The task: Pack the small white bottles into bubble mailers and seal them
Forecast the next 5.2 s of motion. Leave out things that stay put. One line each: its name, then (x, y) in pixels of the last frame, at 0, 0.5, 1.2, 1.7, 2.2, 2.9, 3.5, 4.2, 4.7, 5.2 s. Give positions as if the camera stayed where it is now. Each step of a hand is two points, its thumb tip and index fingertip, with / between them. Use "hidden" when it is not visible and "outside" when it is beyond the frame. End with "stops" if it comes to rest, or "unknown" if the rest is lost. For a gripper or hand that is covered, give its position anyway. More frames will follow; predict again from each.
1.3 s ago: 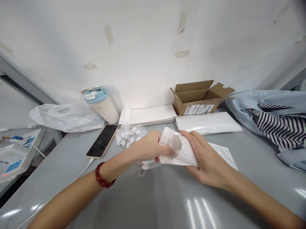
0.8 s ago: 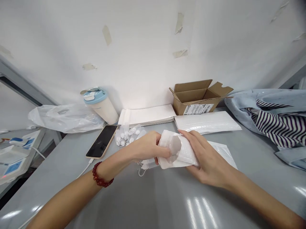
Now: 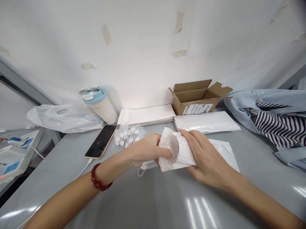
white bubble mailer: (195, 152) (198, 157) (192, 151) (200, 151) (213, 132) (208, 119) stops
white bubble mailer: (146, 114) (146, 114) (146, 114) (146, 114) (146, 114) (146, 114) (148, 113) (145, 108) (162, 131) (176, 147)
left hand: (172, 158)/(174, 155) (177, 155)/(168, 156) (166, 144)/(167, 158) (165, 159)/(176, 150) (179, 131)/(171, 142) (186, 122)/(184, 129) (156, 118)/(153, 118) (144, 111)/(147, 112) (173, 150)/(179, 141) (144, 135)/(148, 133)
right hand: (186, 157)/(177, 132) (183, 161)/(173, 137) (183, 156)/(171, 144) (191, 154)/(175, 147) (195, 138)/(197, 128) (218, 127)/(208, 123) (205, 131)/(202, 126) (205, 132)/(200, 126) (190, 149)/(180, 137) (184, 161)/(177, 135)

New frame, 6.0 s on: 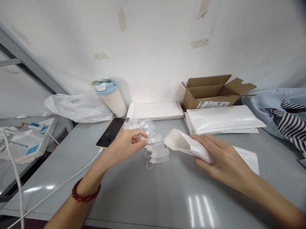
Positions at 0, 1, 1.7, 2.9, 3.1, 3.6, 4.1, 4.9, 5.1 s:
white bubble mailer: (208, 151) (203, 159) (207, 154) (206, 155) (205, 156) (205, 163) (210, 151) (209, 156) (205, 158)
small white bottle with cap loop: (156, 146) (172, 152) hidden hidden hidden hidden hidden hidden hidden
small white bottle with cap loop: hidden hidden (157, 147) (158, 140) (157, 142) hidden hidden hidden hidden
small white bottle with cap loop: (161, 153) (161, 153) (161, 153) (161, 153) (161, 153) (161, 153) (160, 153) (161, 157) (163, 146)
left hand: (148, 140)/(147, 142) (165, 147)/(169, 146) (150, 152)/(147, 153) (147, 140)/(145, 145) (147, 140)/(146, 146) (169, 155)/(171, 159) (151, 151)/(148, 153) (149, 152)/(147, 158) (150, 145)/(150, 150)
right hand: (198, 154)/(189, 138) (192, 164)/(182, 141) (195, 154)/(189, 134) (194, 157)/(187, 134) (193, 159)/(185, 136) (191, 168)/(179, 144) (198, 150)/(193, 129) (193, 157)/(185, 135) (192, 160)/(183, 138)

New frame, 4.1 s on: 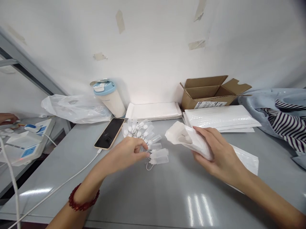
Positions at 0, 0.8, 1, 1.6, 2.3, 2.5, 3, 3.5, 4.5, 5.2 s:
white bubble mailer: (208, 149) (207, 155) (204, 157) (205, 161) (200, 166) (200, 167) (199, 167) (192, 162) (198, 158) (229, 171)
small white bottle with cap loop: (160, 153) (160, 157) (162, 146) (170, 153) hidden hidden hidden hidden hidden hidden
left hand: (150, 151)/(147, 153) (148, 152)/(146, 158) (150, 145)/(149, 150) (165, 153)/(167, 157) (165, 164)/(165, 163) (165, 170)/(164, 171) (173, 169)/(171, 171) (170, 154)/(167, 153) (167, 156)/(165, 166) (172, 179)/(184, 176)
right hand: (197, 150)/(192, 128) (192, 156)/(184, 135) (191, 160)/(181, 138) (192, 164)/(180, 144) (193, 173)/(179, 151) (195, 176)/(179, 154) (190, 176)/(177, 153) (190, 170)/(174, 144) (199, 160)/(194, 136) (217, 146)/(204, 141)

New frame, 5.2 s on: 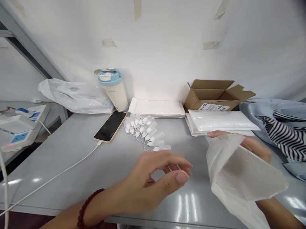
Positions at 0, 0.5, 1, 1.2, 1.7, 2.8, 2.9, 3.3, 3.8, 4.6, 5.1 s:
white bubble mailer: (239, 172) (198, 168) (192, 163) (201, 158) (217, 159) (227, 115) (227, 115) (225, 118) (224, 117) (225, 115) (227, 115)
left hand: (186, 176)/(195, 174) (175, 149)/(169, 177) (171, 146)/(169, 167) (171, 153)/(176, 162) (181, 159)/(191, 157) (202, 110)/(195, 115) (195, 109)/(191, 115) (167, 112)/(164, 111) (181, 113)/(177, 116) (202, 113)/(197, 117) (168, 116)/(164, 114)
right hand: (228, 147)/(215, 141) (203, 170)/(185, 148) (197, 175)/(181, 160) (203, 171)/(185, 157) (211, 165)/(201, 155) (230, 124)/(227, 119) (231, 124)/(228, 119) (229, 129)/(226, 121) (229, 126)/(225, 122) (241, 126)/(238, 117) (238, 126)/(231, 118)

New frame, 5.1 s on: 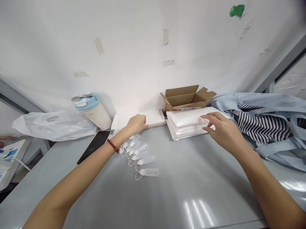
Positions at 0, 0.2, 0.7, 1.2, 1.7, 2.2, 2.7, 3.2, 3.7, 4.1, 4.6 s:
white bubble mailer: (139, 118) (139, 119) (133, 116) (137, 146) (138, 150) (155, 165) (174, 166) (180, 159) (178, 173) (179, 162) (185, 160)
small white bottle with cap loop: (146, 160) (146, 160) (146, 160) (146, 160) (146, 160) (146, 160) (146, 160) (146, 160) (146, 160) (146, 160) (140, 159)
left hand: (149, 126)/(146, 125) (146, 125)/(142, 124) (137, 121)/(143, 119) (145, 159)/(150, 152) (114, 139)/(115, 143) (137, 158)/(135, 166) (146, 155)/(143, 171) (139, 182)/(138, 186) (148, 175)/(148, 181) (134, 161)/(135, 163) (128, 158)/(125, 164)
right hand: (206, 124)/(200, 118) (204, 125)/(198, 119) (187, 135)/(181, 129) (171, 158)/(162, 150) (175, 156)/(161, 151) (159, 203)/(154, 154) (173, 172)/(159, 148) (175, 164)/(164, 145) (175, 179)/(154, 162) (178, 167)/(162, 150) (180, 162)/(165, 146)

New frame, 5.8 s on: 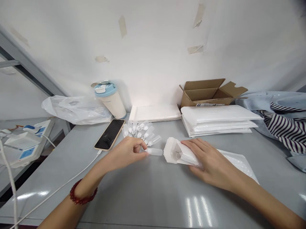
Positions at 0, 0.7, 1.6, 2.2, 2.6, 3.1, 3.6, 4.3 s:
white bubble mailer: (208, 160) (206, 173) (211, 162) (209, 169) (205, 169) (203, 175) (201, 181) (202, 178)
small white bottle with cap loop: (154, 141) (154, 141) (158, 143) (172, 168) (160, 165) (161, 171) hidden hidden
left hand: (149, 153)/(145, 155) (170, 173)/(164, 184) (150, 148)/(149, 153) (163, 170)/(162, 177) (145, 170)/(145, 176) (149, 173)/(146, 181) (164, 183)/(157, 192) (163, 173)/(160, 184)
right hand: (194, 163)/(180, 145) (189, 179)/(171, 160) (191, 165)/(179, 144) (191, 176)/(172, 154) (195, 180)/(173, 159) (183, 163)/(177, 151) (182, 156)/(184, 167) (185, 153)/(186, 162)

